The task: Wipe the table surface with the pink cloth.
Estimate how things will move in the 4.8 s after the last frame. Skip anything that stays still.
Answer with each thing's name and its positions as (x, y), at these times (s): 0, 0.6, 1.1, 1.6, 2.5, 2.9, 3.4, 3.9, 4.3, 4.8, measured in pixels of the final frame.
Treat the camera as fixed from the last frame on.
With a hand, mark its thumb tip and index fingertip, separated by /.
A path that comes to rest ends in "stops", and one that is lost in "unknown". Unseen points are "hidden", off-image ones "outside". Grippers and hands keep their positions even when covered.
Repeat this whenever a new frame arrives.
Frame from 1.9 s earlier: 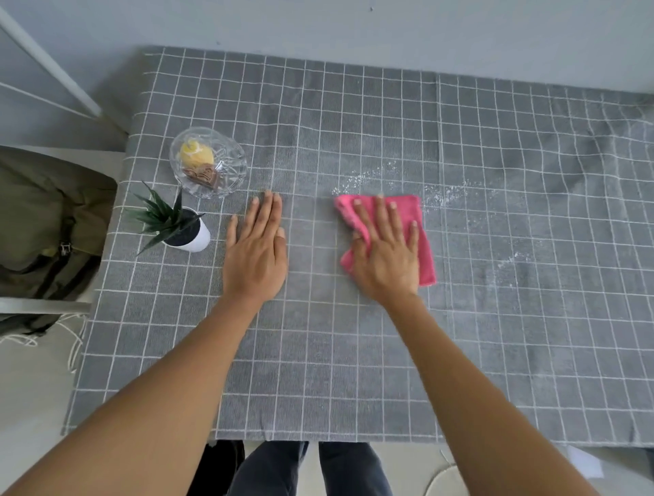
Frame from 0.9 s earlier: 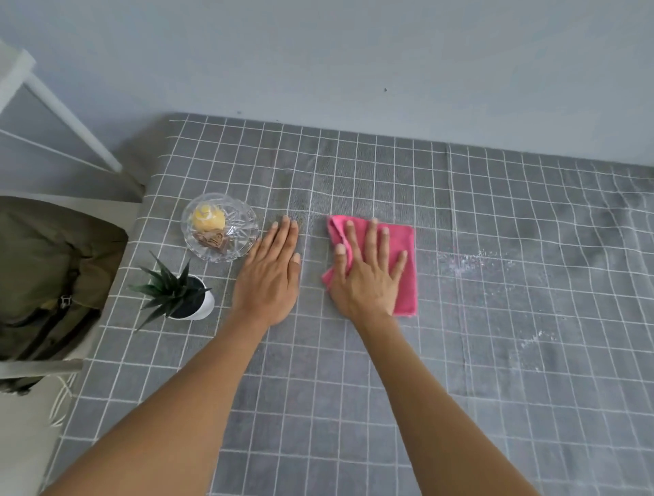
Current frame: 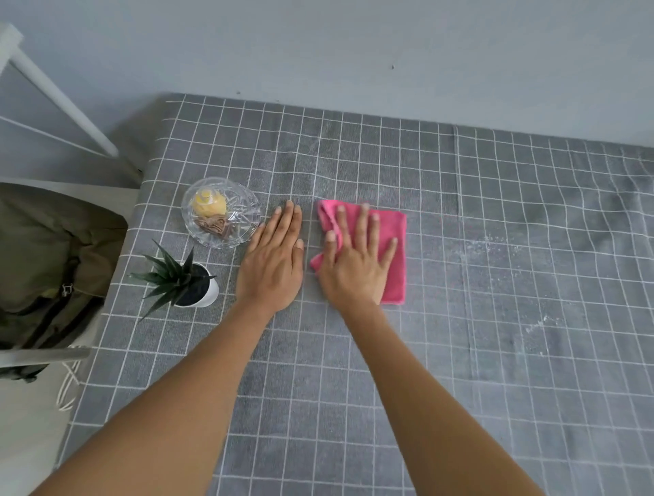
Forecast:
pink cloth: (362, 252) (390, 258) (430, 253) (402, 257) (425, 224) (365, 222) (457, 254) (438, 269) (508, 270) (470, 285)
left hand: (298, 241)/(294, 206) (296, 239)/(293, 205) (295, 239)/(292, 205) (295, 240)/(294, 206) (295, 239)/(292, 205) (296, 241)/(294, 206) (295, 239)/(293, 206) (363, 249)/(357, 214) (383, 256)/(379, 223) (382, 257)/(379, 222)
right hand: (333, 232)/(348, 203) (361, 236)/(376, 207) (405, 226)/(417, 204) (376, 238)/(384, 209) (400, 199)/(418, 180) (335, 204)/(347, 178) (431, 231)/(445, 209) (408, 259)/(411, 227) (486, 249)/(502, 224) (442, 269)/(443, 238)

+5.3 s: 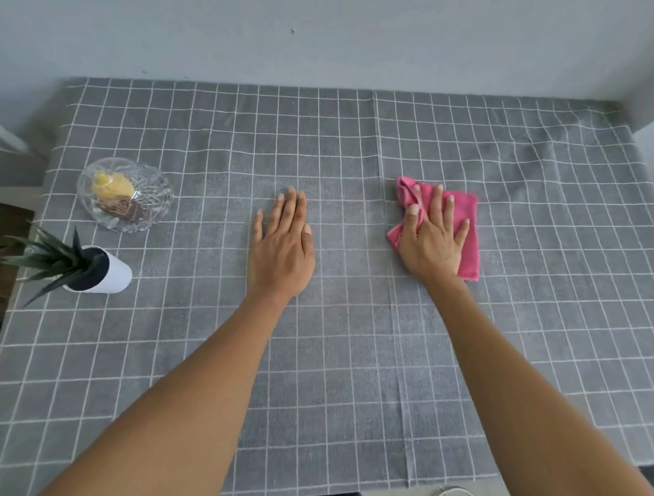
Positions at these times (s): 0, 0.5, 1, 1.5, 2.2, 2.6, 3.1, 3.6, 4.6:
pink cloth: (436, 229) (415, 227) (389, 244) (411, 234) (464, 266) (422, 299) (482, 296) (465, 299) (504, 289)
left hand: (301, 227)/(295, 192) (301, 226)/(296, 192) (302, 228)/(296, 192) (302, 228)/(296, 193) (307, 233)/(300, 198) (346, 276)/(336, 239) stops
right hand: (412, 206)/(422, 182) (390, 211)/(397, 184) (362, 226)/(364, 199) (384, 214)/(389, 191) (435, 246)/(445, 218) (394, 294)/(390, 257) (458, 270)/(468, 242) (439, 281)/(450, 251) (480, 267)/(495, 242)

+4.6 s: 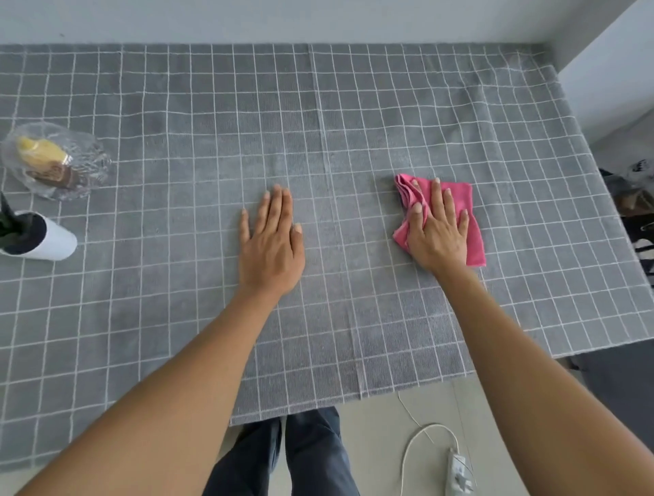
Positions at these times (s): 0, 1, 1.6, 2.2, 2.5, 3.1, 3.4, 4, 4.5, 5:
pink cloth: (439, 221) (413, 266) (424, 271) (367, 326) (424, 307) (372, 329) (442, 304) (329, 311) (335, 291) (239, 305)
left hand: (292, 226)/(279, 190) (279, 263)/(266, 227) (276, 262)/(266, 226) (291, 309)/(277, 270) (291, 310)/(279, 270) (291, 311)/(277, 270) (289, 308)/(276, 270) (141, 311)/(130, 271) stops
right hand: (417, 204)/(428, 179) (391, 248)/(397, 219) (400, 255)/(408, 224) (337, 318)/(336, 281) (400, 295)/(399, 261) (343, 327)/(338, 291) (416, 284)/(426, 253) (296, 292)/(309, 257) (308, 278)/(315, 243) (199, 298)/(209, 258)

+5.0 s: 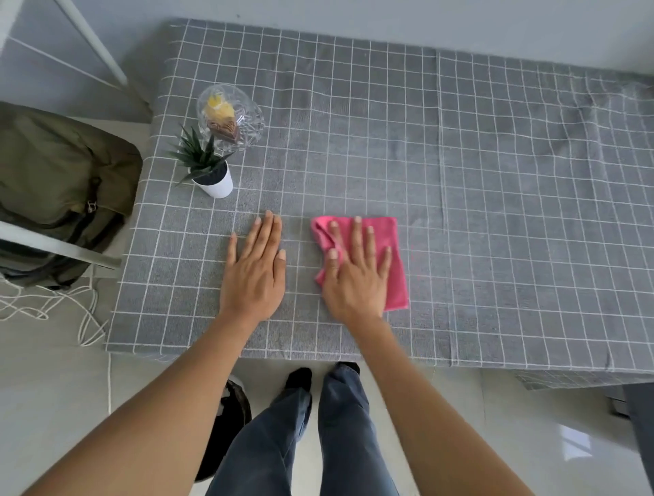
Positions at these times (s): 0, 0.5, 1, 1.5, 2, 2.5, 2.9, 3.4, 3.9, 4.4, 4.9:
pink cloth: (360, 262) (454, 246) (366, 242) (348, 256) (347, 257) (346, 248) (347, 248) (450, 253) (649, 298) outside outside
left hand: (278, 251)/(273, 217) (276, 251)/(272, 217) (278, 252)/(272, 217) (281, 252)/(272, 218) (317, 289)/(307, 247) (357, 291)/(331, 240) (326, 272)/(327, 226) (413, 228)/(411, 176) (606, 280)/(599, 234) outside (626, 335)/(638, 296)
right hand: (331, 248)/(340, 218) (428, 227)/(444, 204) (338, 223)/(352, 196) (316, 259)/(333, 222) (373, 306)/(377, 255) (382, 277)/(376, 237) (392, 274)/(388, 230) (486, 249)/(489, 205) outside outside outside

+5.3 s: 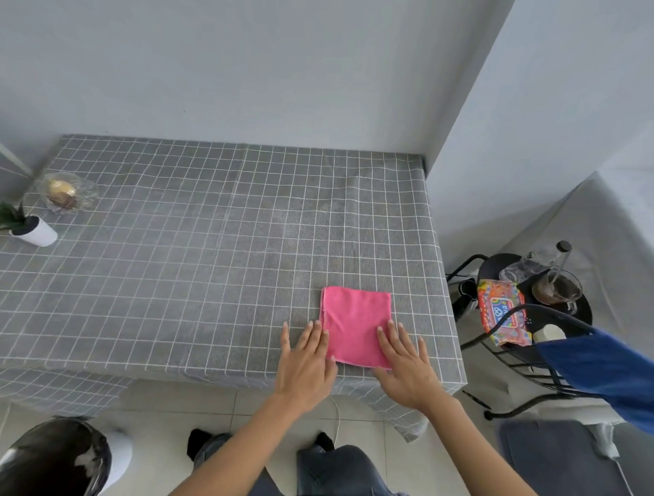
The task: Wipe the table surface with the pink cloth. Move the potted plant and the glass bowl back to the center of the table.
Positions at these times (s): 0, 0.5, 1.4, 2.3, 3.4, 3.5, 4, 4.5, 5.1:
pink cloth: (357, 326) (352, 328) (375, 311) stops
glass bowl with yellow and brown contents: (67, 192) (67, 192) (67, 192) (67, 192) (67, 192) (67, 192) (67, 192) (64, 193) (83, 192)
left hand: (336, 350)/(326, 321) (345, 319)/(335, 289) (308, 302)/(297, 277) (26, 310)/(16, 284) (18, 262)/outside (18, 260)/outside (43, 235)/(22, 227) (51, 225)/(33, 217) (33, 228)/(12, 228)
right hand: (373, 363)/(385, 322) (367, 315)/(376, 290) (364, 304)/(374, 278) (128, 292)/(147, 261) (79, 211)/(84, 190) (77, 209)/(83, 189) (59, 202)/(69, 169) (59, 216)/(69, 173) (71, 211)/(90, 172)

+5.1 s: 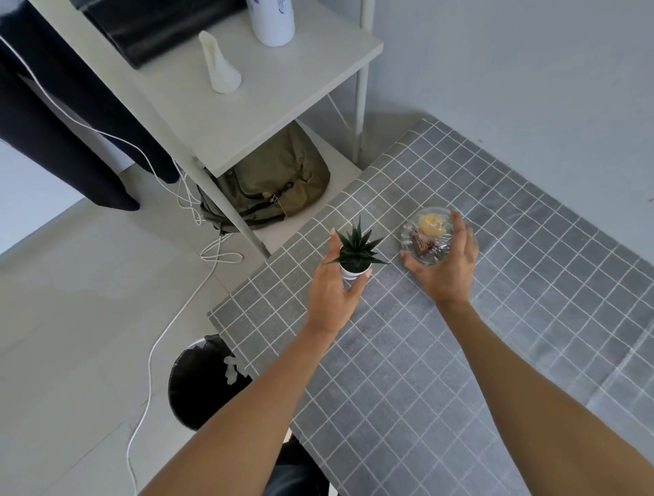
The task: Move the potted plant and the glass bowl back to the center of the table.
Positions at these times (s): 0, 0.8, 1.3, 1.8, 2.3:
small plant in white pot: (356, 258) (549, 315) (617, 322) (608, 335) (624, 344)
glass bowl with yellow and brown contents: (429, 236) outside outside outside outside
left hand: (370, 268)/(345, 242) (545, 332)/(524, 274) (615, 343)/(596, 290) (607, 359)/(584, 305) (590, 373)/(570, 306)
right hand: (403, 251)/(453, 215) (597, 396)/outside (633, 382)/outside (626, 381)/outside outside

